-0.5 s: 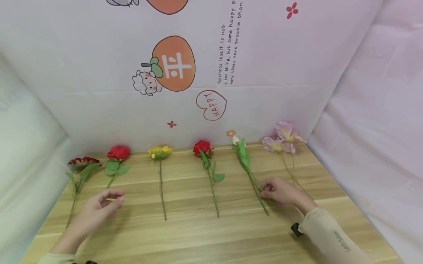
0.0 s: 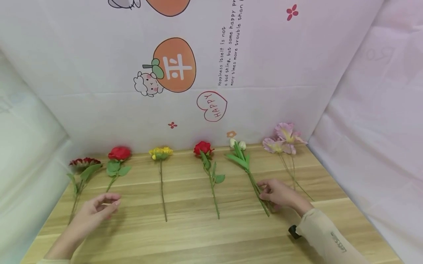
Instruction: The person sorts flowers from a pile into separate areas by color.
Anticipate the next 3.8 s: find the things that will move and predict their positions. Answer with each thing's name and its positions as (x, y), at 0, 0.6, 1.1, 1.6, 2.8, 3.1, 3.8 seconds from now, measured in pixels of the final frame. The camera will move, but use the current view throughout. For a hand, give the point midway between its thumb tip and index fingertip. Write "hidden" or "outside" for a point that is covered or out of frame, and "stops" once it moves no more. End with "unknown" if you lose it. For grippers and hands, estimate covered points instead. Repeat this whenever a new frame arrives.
left hand: (124, 199) (124, 203) (123, 203) (122, 204) (90, 191) (82, 195) unknown
right hand: (263, 191) (262, 188) (261, 188) (262, 189) (258, 179) stops

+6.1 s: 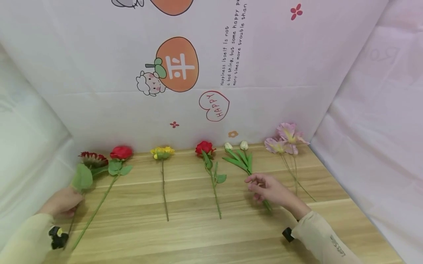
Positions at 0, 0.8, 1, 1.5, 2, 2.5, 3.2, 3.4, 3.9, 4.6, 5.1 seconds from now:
dark red gerbera daisy: (85, 184) (94, 169) (100, 167) (117, 161) (132, 160) (145, 159) (148, 161) (151, 162) (152, 164) (152, 168) (153, 171)
right hand: (252, 184) (248, 187) (248, 188) (242, 187) (220, 192) (191, 200) (172, 207) stops

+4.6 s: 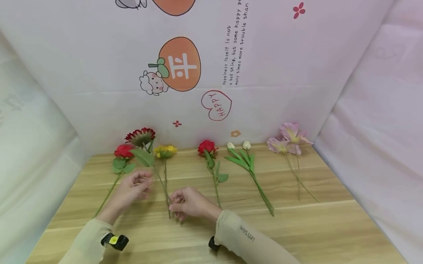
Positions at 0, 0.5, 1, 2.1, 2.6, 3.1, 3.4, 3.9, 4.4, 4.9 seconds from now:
dark red gerbera daisy: (154, 166) (155, 169) (156, 171) (160, 177) stops
left hand: (156, 178) (132, 188) (117, 192) (108, 198) (109, 199) (109, 198) (111, 196) (115, 194) stops
right hand: (173, 207) (174, 206) (175, 207) (178, 203) (178, 203) (179, 203) stops

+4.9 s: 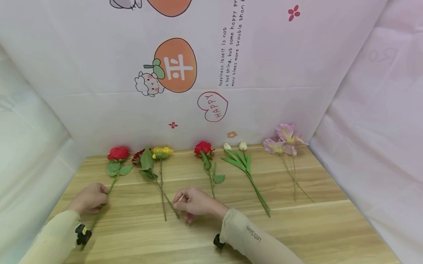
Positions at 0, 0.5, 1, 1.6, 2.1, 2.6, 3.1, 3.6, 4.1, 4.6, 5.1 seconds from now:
long-stemmed red rose: (111, 186) (111, 185) (112, 185) (112, 185) (110, 184) (110, 176) (120, 162) (138, 152) (164, 152) (176, 155) (184, 157)
left hand: (111, 197) (110, 198) (108, 199) (109, 199) (106, 197) (111, 191) (123, 177) (147, 167) (172, 163) (185, 165) (193, 171)
right hand: (178, 206) (178, 206) (178, 207) (176, 207) (177, 206) (178, 205) (178, 205) (175, 206) (181, 204) (197, 204) (206, 206)

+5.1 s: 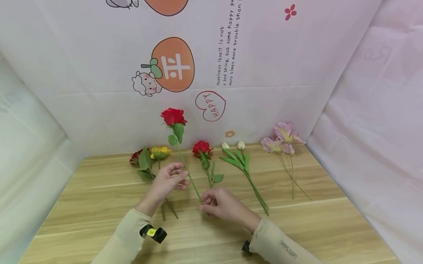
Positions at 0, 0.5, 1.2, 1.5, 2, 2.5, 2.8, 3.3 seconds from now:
long-stemmed red rose: (182, 157) (186, 161) (195, 171) (196, 175) (200, 177) stops
left hand: (191, 171) (195, 174) (202, 182) (205, 186) (209, 187) (211, 190) stops
right hand: (205, 206) (210, 206) (217, 208) (220, 210) (220, 207) (220, 203) stops

